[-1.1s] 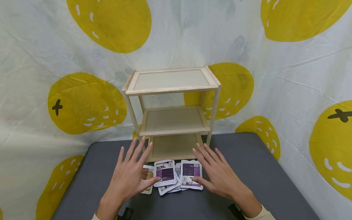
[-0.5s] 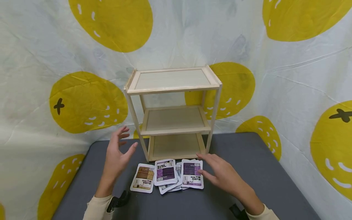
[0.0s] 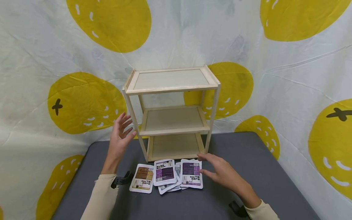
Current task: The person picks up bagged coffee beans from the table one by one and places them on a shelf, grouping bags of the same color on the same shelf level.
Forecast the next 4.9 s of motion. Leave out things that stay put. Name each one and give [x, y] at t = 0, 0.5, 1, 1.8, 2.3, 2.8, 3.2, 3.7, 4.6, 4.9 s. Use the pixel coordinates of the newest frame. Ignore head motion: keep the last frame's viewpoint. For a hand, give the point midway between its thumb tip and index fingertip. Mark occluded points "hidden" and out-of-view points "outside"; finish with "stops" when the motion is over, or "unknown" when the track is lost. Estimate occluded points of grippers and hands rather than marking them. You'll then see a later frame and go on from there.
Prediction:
purple and white coffee bag: [191, 174] [191, 174] [191, 174] [191, 174] [191, 174] [192, 173] [193, 172] [193, 170] [193, 165] [192, 164]
right hand: [202, 165] [202, 166] [200, 165] [197, 168] [195, 170] [196, 170] [197, 169] [198, 167] [198, 161] [198, 159]

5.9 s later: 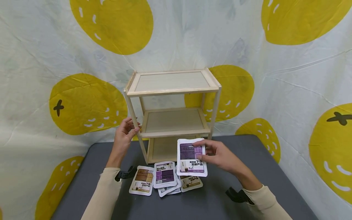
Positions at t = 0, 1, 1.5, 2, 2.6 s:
purple and white coffee bag: [192, 158] [191, 146] [192, 138] [194, 125] [199, 105]
right hand: [199, 153] [199, 141] [202, 133] [204, 120] [210, 101]

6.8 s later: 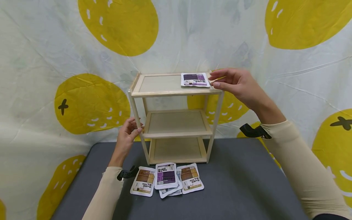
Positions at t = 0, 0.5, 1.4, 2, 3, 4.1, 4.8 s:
right hand: [217, 81] [210, 98] [193, 128] [186, 142] [178, 157] [176, 166] [171, 169]

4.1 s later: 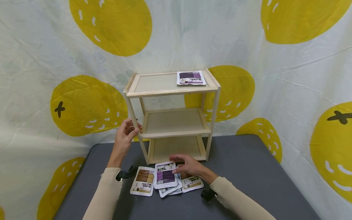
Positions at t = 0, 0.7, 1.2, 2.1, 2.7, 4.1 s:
purple and white coffee bag: [166, 175] [165, 175] [161, 179] [169, 178] [172, 183] [173, 181]
right hand: [174, 165] [170, 169] [168, 170] [175, 174] [179, 177] [177, 173]

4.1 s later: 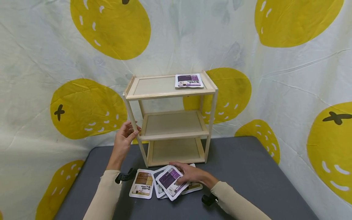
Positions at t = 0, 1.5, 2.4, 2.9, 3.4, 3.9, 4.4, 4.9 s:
purple and white coffee bag: [172, 182] [171, 180] [172, 177] [173, 173] [173, 169] [174, 164] [174, 158] [174, 150]
right hand: [176, 174] [175, 175] [178, 173] [180, 169] [181, 165] [182, 160] [182, 155] [182, 146]

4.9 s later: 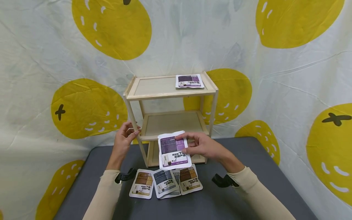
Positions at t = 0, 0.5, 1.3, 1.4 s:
purple and white coffee bag: [174, 150] [173, 141] [175, 120] [175, 118]
right hand: [182, 147] [181, 136] [184, 115] [185, 113]

